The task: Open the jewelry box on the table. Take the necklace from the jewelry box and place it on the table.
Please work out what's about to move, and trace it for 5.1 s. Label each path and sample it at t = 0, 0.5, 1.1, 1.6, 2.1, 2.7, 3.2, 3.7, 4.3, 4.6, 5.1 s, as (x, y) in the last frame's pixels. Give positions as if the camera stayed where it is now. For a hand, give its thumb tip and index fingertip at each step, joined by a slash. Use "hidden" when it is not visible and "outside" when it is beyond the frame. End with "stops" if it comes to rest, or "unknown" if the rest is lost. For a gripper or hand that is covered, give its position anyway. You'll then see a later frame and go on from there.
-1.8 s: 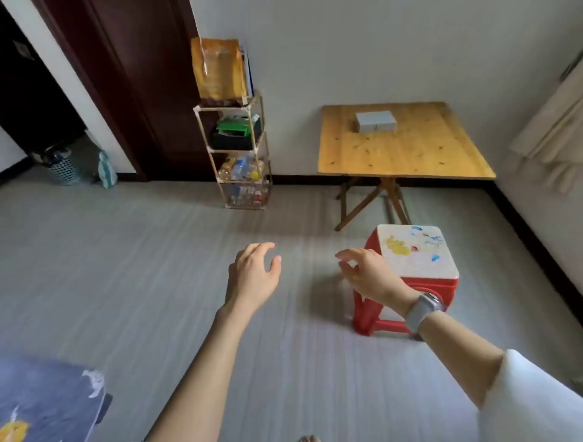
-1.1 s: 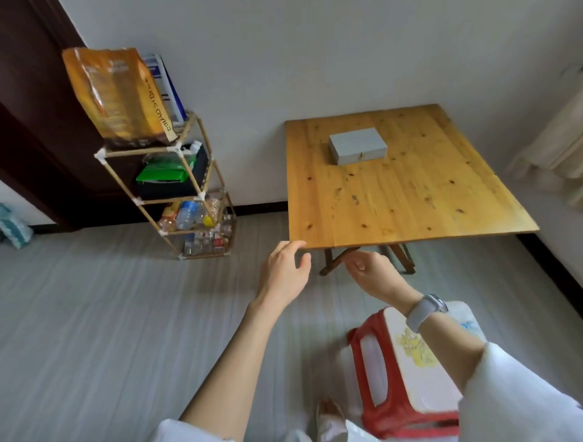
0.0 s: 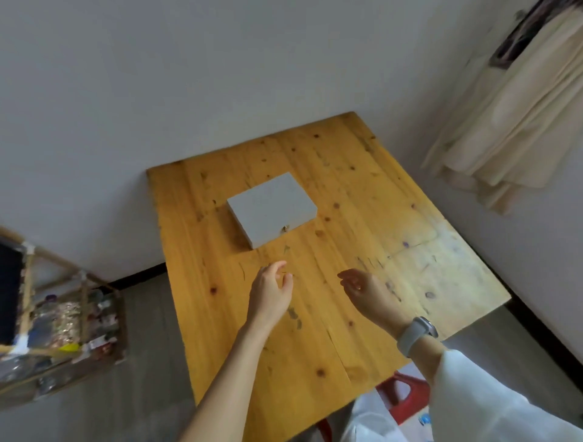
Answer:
gray jewelry box: (271, 209) (273, 206) (286, 225) (297, 246) (297, 246) (302, 248) (295, 231) (289, 226) stops
thin silver necklace with star-shaped pendant: hidden hidden hidden hidden hidden hidden (251, 206) (251, 206) (246, 196) (249, 197) (261, 188)
left hand: (288, 268)/(286, 257) (260, 232)/(240, 231) (272, 254)/(254, 250) (290, 281)/(273, 270) (293, 284)/(273, 270) (285, 277)/(264, 270) (254, 215)/(233, 199) (251, 207)/(226, 191) (249, 200)/(247, 201) (248, 201)/(249, 203) (244, 167)/(248, 169)
right hand: (346, 280)/(337, 274) (313, 213)/(315, 199) (326, 236)/(324, 216) (322, 275)/(313, 257) (313, 269)/(312, 259) (342, 244)/(340, 228) (316, 192)/(318, 165) (308, 190)/(306, 164) (293, 190)/(281, 171) (292, 191)/(281, 169) (292, 189)/(281, 164)

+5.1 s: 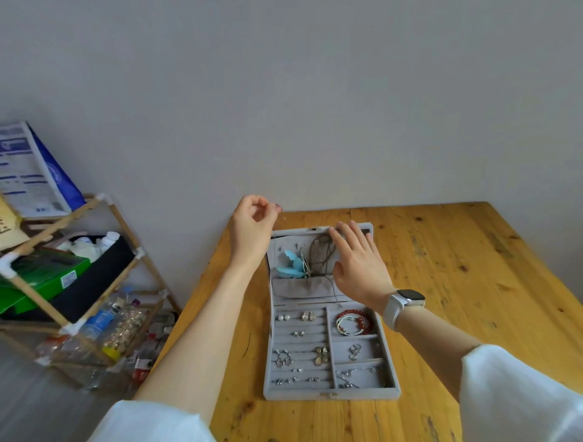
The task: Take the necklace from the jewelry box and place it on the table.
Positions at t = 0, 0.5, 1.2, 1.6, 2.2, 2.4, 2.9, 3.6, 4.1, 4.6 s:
thin silver necklace with star-shaped pendant: (281, 235) (268, 307) (199, 420) (198, 413) hidden hidden hidden hidden (196, 381) (196, 381)
turquoise feather necklace: (294, 264) (294, 264) (294, 264) (294, 264) (294, 264) (294, 264) (290, 267) (286, 336) outside outside
left hand: (271, 206)/(271, 207) (263, 258)/(262, 251) (181, 388)/(185, 386) (187, 369)/(192, 361) (241, 304)/(242, 282) (265, 265)/(251, 229) (271, 247)/(271, 230) (256, 267)/(247, 240) outside outside
right hand: (338, 258)/(332, 221) (278, 337)/(264, 334) outside outside (299, 301)/(293, 289) (310, 257)/(310, 253) (305, 247)/(312, 251) (281, 304)/(278, 313) (253, 425)/outside (249, 416)/(249, 428)

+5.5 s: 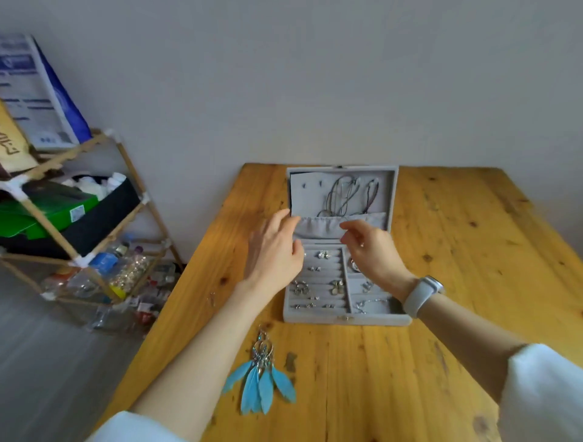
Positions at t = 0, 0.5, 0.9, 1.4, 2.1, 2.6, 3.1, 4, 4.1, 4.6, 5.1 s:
silver chain with small round pendant: hidden hidden hidden (340, 204) (346, 150) (342, 204) (338, 335) (320, 339) (320, 341) (322, 364) (322, 364)
left hand: (296, 237)/(296, 212) (311, 198)/(313, 160) (312, 199)/(313, 162) (311, 200)/(312, 163) (314, 196)/(312, 161) (357, 195)/(357, 173) (323, 409)/(330, 397) (320, 430)/(322, 397) (319, 435)/(321, 405) (312, 304)/(312, 289) (314, 193)/(307, 154)
right hand: (348, 232)/(339, 224) (345, 182)/(347, 187) (360, 188)/(359, 190) (348, 185)/(349, 187) (352, 115)/(352, 119) (360, 109)/(362, 115) (384, 305)/(383, 313) (342, 306)/(340, 305) (344, 313)/(338, 307) (363, 263)/(350, 254) (356, 174)/(360, 176)

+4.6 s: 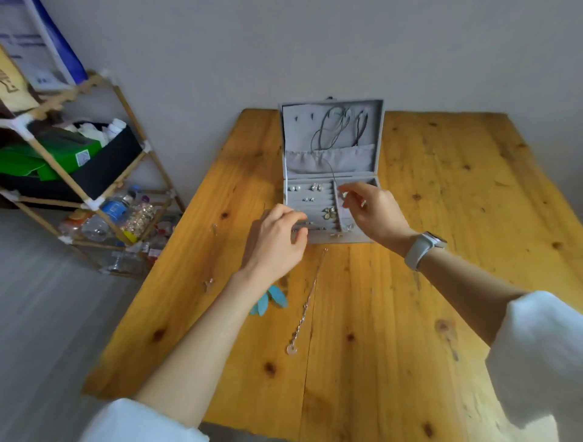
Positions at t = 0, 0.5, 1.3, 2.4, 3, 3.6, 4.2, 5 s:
brown cord necklace with pale disc pendant: (331, 128) (334, 127) (334, 131) (421, 199) (372, 292) (352, 291) stops
left hand: (302, 228)/(303, 216) (310, 131)/(303, 90) (304, 146)/(302, 105) (398, 263)/(407, 263) (359, 338)/(360, 327) (358, 348)/(345, 328) (347, 314)/(347, 300) (327, 137)/(326, 97)
right hand: (351, 194)/(340, 187) (351, 111)/(356, 114) (357, 107)/(358, 111) (468, 148)/(462, 132) (380, 243)/(375, 243) (374, 243)/(369, 238) (374, 250)/(366, 252) (367, 113)/(376, 123)

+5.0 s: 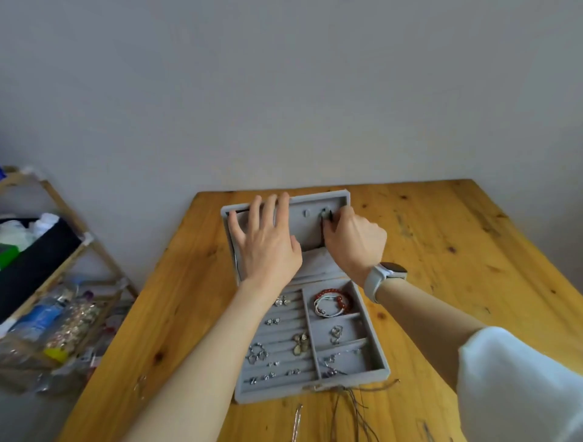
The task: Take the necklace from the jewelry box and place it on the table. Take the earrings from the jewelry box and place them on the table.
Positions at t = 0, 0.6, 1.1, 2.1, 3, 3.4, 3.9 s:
dark red beaded necklace: (326, 219) (328, 199) outside outside outside stops
left hand: (287, 241)/(280, 196) (302, 223)/(279, 175) outside/(478, 416) outside outside (256, 364)/(244, 330) (258, 370)/(245, 337)
right hand: (331, 211)/(344, 218) (338, 147)/(338, 148) (508, 299)/(539, 328) (418, 399)/(403, 388) (403, 406)/(383, 375) (283, 312)/(272, 298) (259, 298)/(253, 290)

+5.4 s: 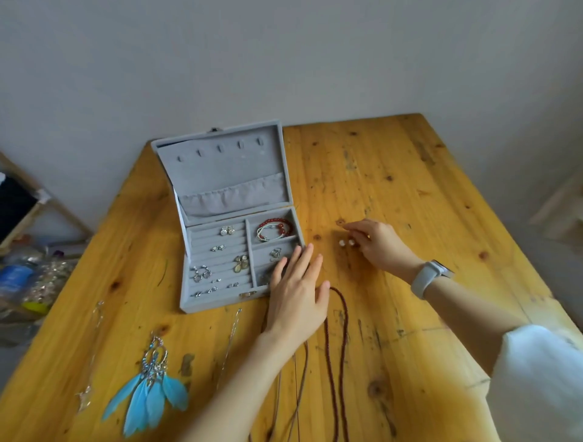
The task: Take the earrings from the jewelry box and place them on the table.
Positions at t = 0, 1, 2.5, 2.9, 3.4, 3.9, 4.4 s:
pearl stud earring: (352, 242) (340, 243) stops
gold and pearl earrings: (227, 231) (225, 230) (383, 235) (384, 237) stops
left hand: (329, 278)/(320, 250) (204, 256)/(201, 239) (375, 234)/(378, 230) (376, 229)/(378, 218) (268, 243)/(273, 232) (189, 269)/(186, 255) (210, 263)/(213, 258)
right hand: (354, 230)/(342, 226) (230, 223)/(225, 215) (393, 240)/(388, 230) (397, 241)/(389, 226) (337, 236)/(328, 226) (216, 243)/(210, 238) (225, 242)/(224, 235)

